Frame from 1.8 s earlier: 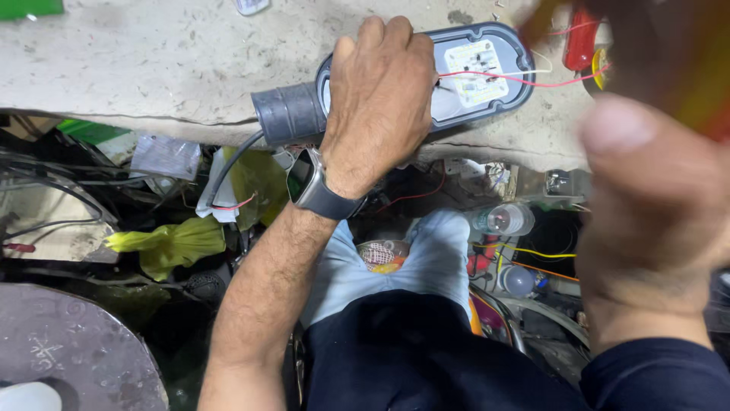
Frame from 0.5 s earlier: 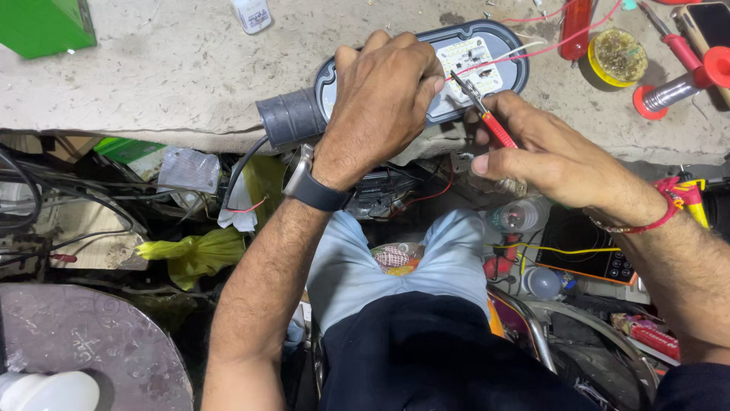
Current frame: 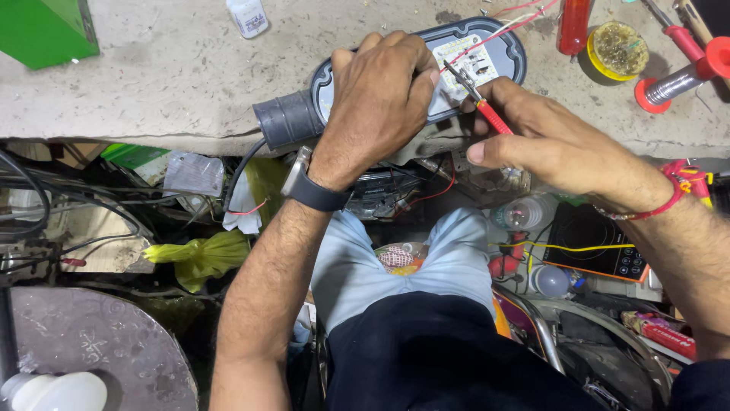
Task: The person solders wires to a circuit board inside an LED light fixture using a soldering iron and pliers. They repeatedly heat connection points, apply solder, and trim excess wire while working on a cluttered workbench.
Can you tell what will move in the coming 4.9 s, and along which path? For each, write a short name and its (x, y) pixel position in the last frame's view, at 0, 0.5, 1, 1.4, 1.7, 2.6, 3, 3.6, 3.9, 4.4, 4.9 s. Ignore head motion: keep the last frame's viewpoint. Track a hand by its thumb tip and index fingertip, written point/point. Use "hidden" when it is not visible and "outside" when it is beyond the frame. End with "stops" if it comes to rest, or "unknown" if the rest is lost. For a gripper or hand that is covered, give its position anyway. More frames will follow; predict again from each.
red and yellow wire cutter pliers: (484, 107) (483, 111) (490, 112) (492, 111) (596, 118) (613, 160) (607, 155) (626, 137) (551, 167) (493, 144) (492, 151)
loose red and white wire pair: (485, 40) (478, 31) (457, 27) (379, 15) outside outside outside (447, 9) (471, 20) (384, 56) (387, 56)
left hand: (433, 75)/(426, 74) (439, 80)/(430, 81) (443, 84)/(435, 79) (446, 84)/(441, 79) (402, 25)/(413, 17) (384, 60)/(406, 42) (401, 12)/(390, 6) unknown
right hand: (479, 155)/(471, 120) (485, 161)/(463, 124) (503, 167)/(458, 125) (492, 161)/(464, 124) (585, 180)/(557, 91) (576, 201)/(603, 111) (574, 197)/(592, 114) (580, 184)/(609, 102) (508, 198)/(572, 108) (460, 196)/(507, 89) (461, 201)/(496, 99)

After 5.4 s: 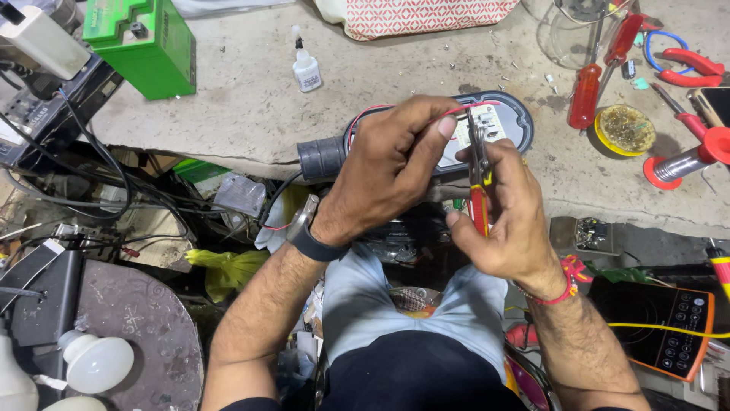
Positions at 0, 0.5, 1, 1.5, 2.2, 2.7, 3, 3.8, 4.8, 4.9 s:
red and yellow wire cutter pliers: (478, 185) (512, 180) (456, 249) (424, 274) (627, 231) (552, 117) (534, 89) (526, 82) stops
loose red and white wire pair: (376, 110) (425, 59) (339, 184) (340, 216) (295, 255) (351, 270) (359, 246) (325, 156) (387, 215) (385, 215)
left hand: (449, 122)/(457, 109) (435, 71)/(440, 50) (401, 196)/(405, 180) (385, 239)/(393, 215) (272, 275)/(273, 254) (338, 292)/(344, 255) (372, 289)/(390, 250) (331, 119)/(334, 127) (381, 217)/(384, 195) (378, 213)/(383, 192)
right hand: (456, 215)/(473, 154) (474, 231)/(500, 147) (430, 286)/(447, 195) (412, 304)/(419, 225) (560, 268)/(603, 201) unknown

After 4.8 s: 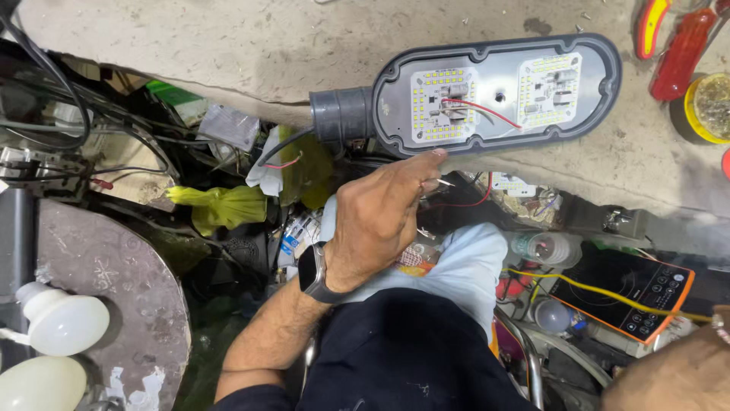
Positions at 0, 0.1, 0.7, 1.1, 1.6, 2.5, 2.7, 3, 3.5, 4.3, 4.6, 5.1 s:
loose red and white wire pair: (428, 188) (424, 188) (536, 197) (527, 185) (532, 177) (533, 176) (533, 175) (538, 171) (538, 170) (537, 170) (535, 173) (536, 164)
yellow and red soldering iron: hidden hidden (695, 230) (662, 232) (640, 229) (652, 206) (647, 213) (603, 228) (594, 227) (582, 210) (576, 207) (626, 235)
grey LED street light fixture: (488, 97) (488, 97) (505, 81) (502, 90) stops
left hand: (416, 187)/(431, 164) (413, 181)/(430, 159) (512, 188)/(523, 163) (519, 170)/(526, 157) (522, 156)/(524, 148) (523, 157)/(525, 150) (521, 159)/(526, 149) (524, 159)/(530, 147) (527, 160)/(532, 145) (523, 163)/(530, 149) (522, 165)/(530, 149) (516, 160)/(529, 149)
right hand: outside (716, 211)/(720, 198) (682, 229)/(701, 216) (637, 235)/(671, 225) (615, 233)/(638, 227) (642, 231)/(656, 205) (627, 229)/(635, 211) (592, 226)/(588, 229) (579, 238)/(581, 226) (578, 236)/(568, 228) (578, 246)/(562, 231) (592, 235)/(598, 240)

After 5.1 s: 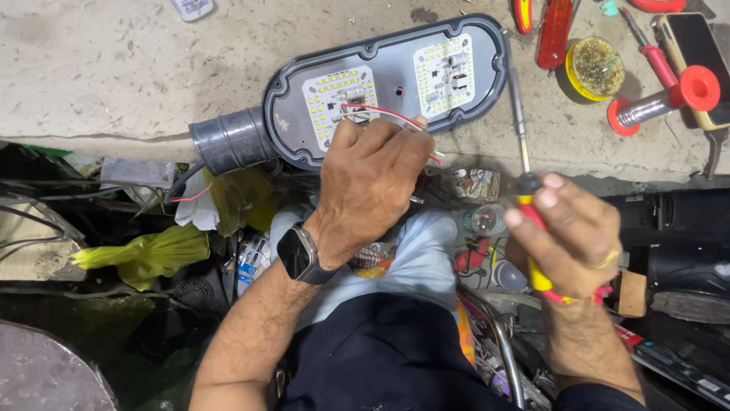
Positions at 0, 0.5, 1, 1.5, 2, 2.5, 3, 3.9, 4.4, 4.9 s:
loose red and white wire pair: (435, 159) (435, 164) (436, 163) (437, 163) (436, 162) (432, 163) (433, 162) (436, 162) (433, 173) (437, 176)
yellow and red soldering iron: (529, 208) (554, 193) (566, 172) (588, 145) (555, 182) (572, 163) (563, 165) (524, 190) (652, 150) (615, 112)
right hand: (503, 213)/(507, 219) (540, 196)/(568, 186) (554, 175)/(578, 165) (581, 161)/(610, 148) (556, 192)/(586, 182) (581, 166)/(597, 164) (560, 167)/(582, 165) (532, 186)/(548, 187) (632, 158)/(674, 146) (594, 135)/(617, 110)

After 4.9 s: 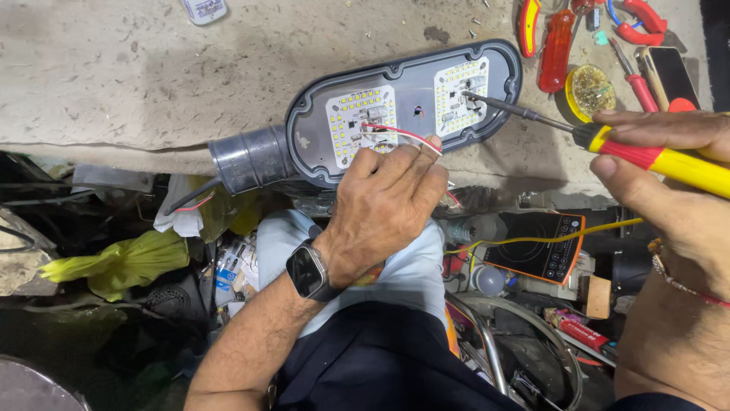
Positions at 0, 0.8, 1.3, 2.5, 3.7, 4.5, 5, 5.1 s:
loose red and white wire pair: (451, 195) (449, 190) (450, 174) (447, 95) (443, 103) (600, 91) (462, 45) (466, 46)
yellow and red soldering iron: (614, 143) (616, 61) hidden (613, 206) (605, 147) (721, 266) (711, 287) (714, 292)
left hand: (433, 186)/(434, 171) (431, 179)/(433, 166) (430, 177)/(443, 161) (447, 100)/(432, 90) (440, 106)/(427, 95) (584, 105)/(567, 96) (565, 95)/(572, 96) (568, 97)/(572, 98)
right hand: (595, 162)/(616, 142) (614, 109)/(598, 78) (674, 127)/(675, 98) (622, 227)/(625, 213) (601, 162)/(629, 150) outside/(716, 290) (720, 339)/(708, 321) (714, 335)/(704, 318)

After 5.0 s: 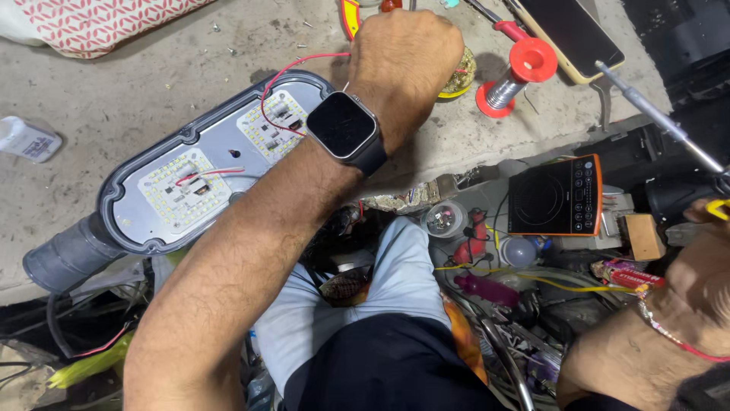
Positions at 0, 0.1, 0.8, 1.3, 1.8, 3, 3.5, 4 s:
loose red and white wire pair: (291, 69) (295, 67) (299, 84) (218, 159) (227, 159) (184, 276) stops
yellow and red soldering iron: (719, 180) (719, 187) (647, 211) (638, 207) (636, 203) (587, 100) (470, 100) (439, 93)
left hand: (417, 63)/(428, 59) (422, 63)/(431, 61) (293, 97)/(302, 84) (243, 127)/(228, 139) (238, 141)/(227, 146) (271, 172)/(250, 156) (267, 173)/(252, 164) (266, 175)/(251, 163)
right hand: outside outside/(721, 221) (647, 215)/(657, 207) (641, 210)/(652, 203) (639, 208)/(651, 201) (640, 196)/(647, 184) (478, 119)/(483, 97) (439, 107)/(447, 83)

